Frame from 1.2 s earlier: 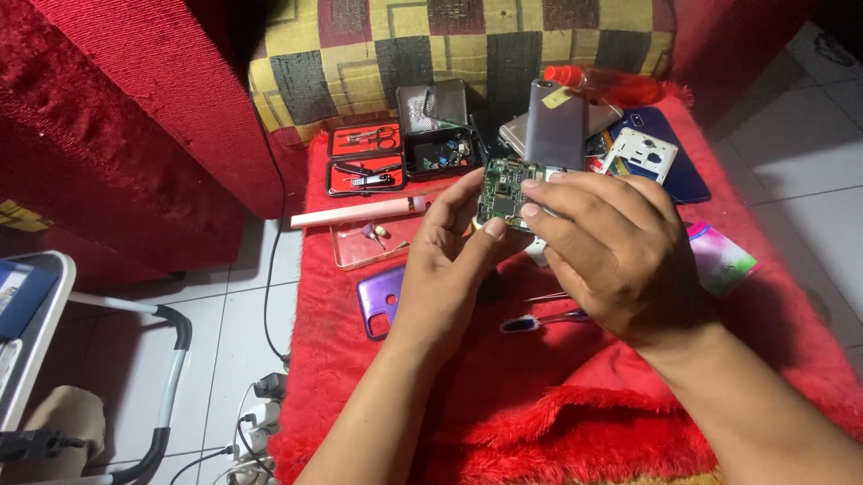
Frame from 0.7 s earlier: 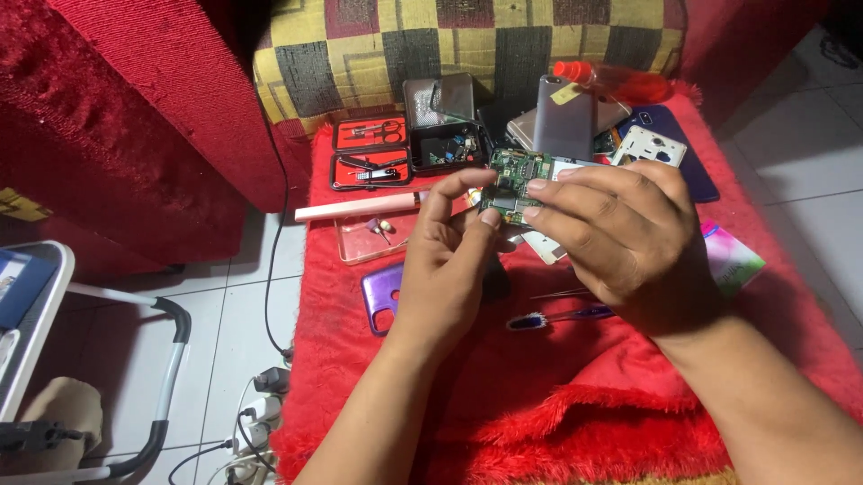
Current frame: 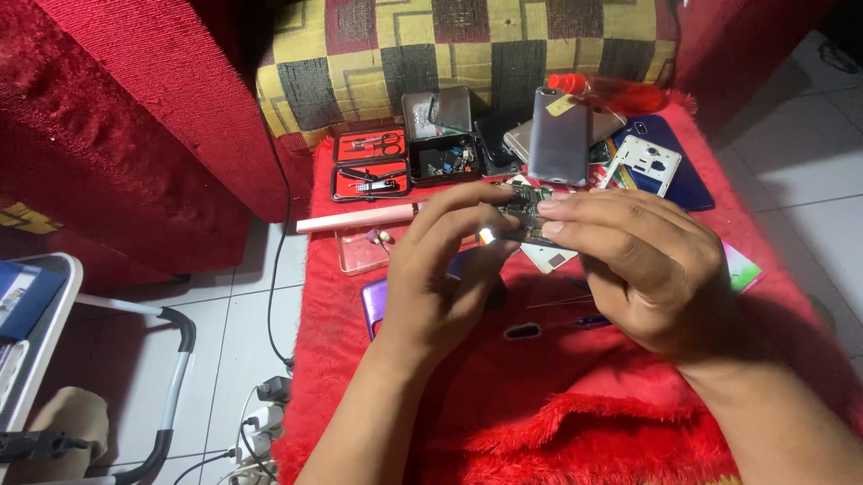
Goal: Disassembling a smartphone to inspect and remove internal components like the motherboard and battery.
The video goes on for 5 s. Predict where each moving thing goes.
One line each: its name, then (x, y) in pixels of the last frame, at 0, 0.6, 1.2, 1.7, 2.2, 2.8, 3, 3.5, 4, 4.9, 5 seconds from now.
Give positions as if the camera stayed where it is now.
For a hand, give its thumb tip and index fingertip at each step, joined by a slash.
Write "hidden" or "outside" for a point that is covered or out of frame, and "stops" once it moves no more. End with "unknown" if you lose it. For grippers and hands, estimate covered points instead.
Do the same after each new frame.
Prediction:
opened smartphone with exposed green motherboard: (553, 220) (561, 209) (549, 213) (544, 214) (544, 216) (541, 218) (540, 220) (546, 212) (532, 217) (515, 260) (514, 261)
left hand: (512, 249)/(507, 223) (522, 251)/(498, 180) (515, 252)/(504, 186) (515, 250)/(505, 189) (515, 250)/(506, 189) (511, 250)/(502, 191) (512, 248)/(503, 191) (505, 250)/(504, 185) (500, 242)/(492, 181) (509, 235)/(508, 215) (509, 237)/(508, 217)
right hand: (578, 242)/(555, 230) (586, 233)/(545, 210) (556, 235)/(529, 218) (552, 238)/(527, 225) (550, 242)/(526, 227) (554, 238)/(524, 222) (549, 239)/(522, 222) (557, 240)/(527, 227) (531, 239)/(549, 268) (545, 266)/(537, 224) (564, 258)/(538, 227)

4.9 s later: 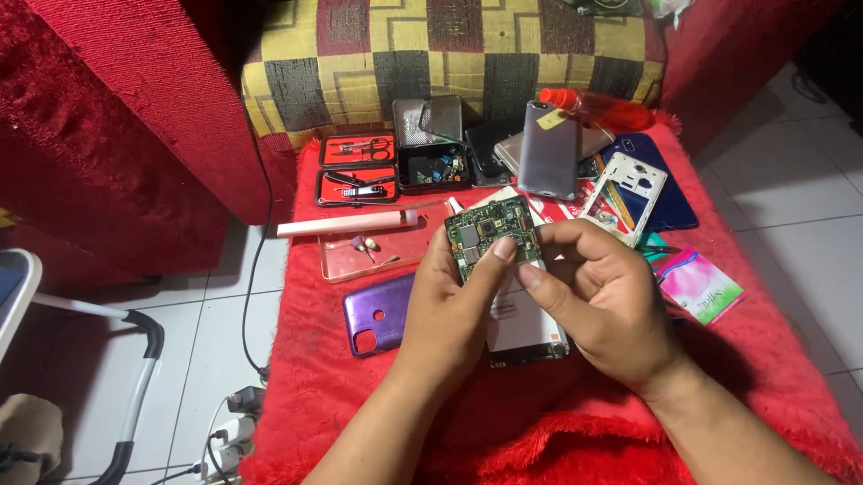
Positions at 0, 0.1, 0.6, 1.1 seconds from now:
right hand: (536, 283)/(529, 241) (555, 276)/(530, 244) (522, 269)/(525, 253) (535, 262)/(534, 236)

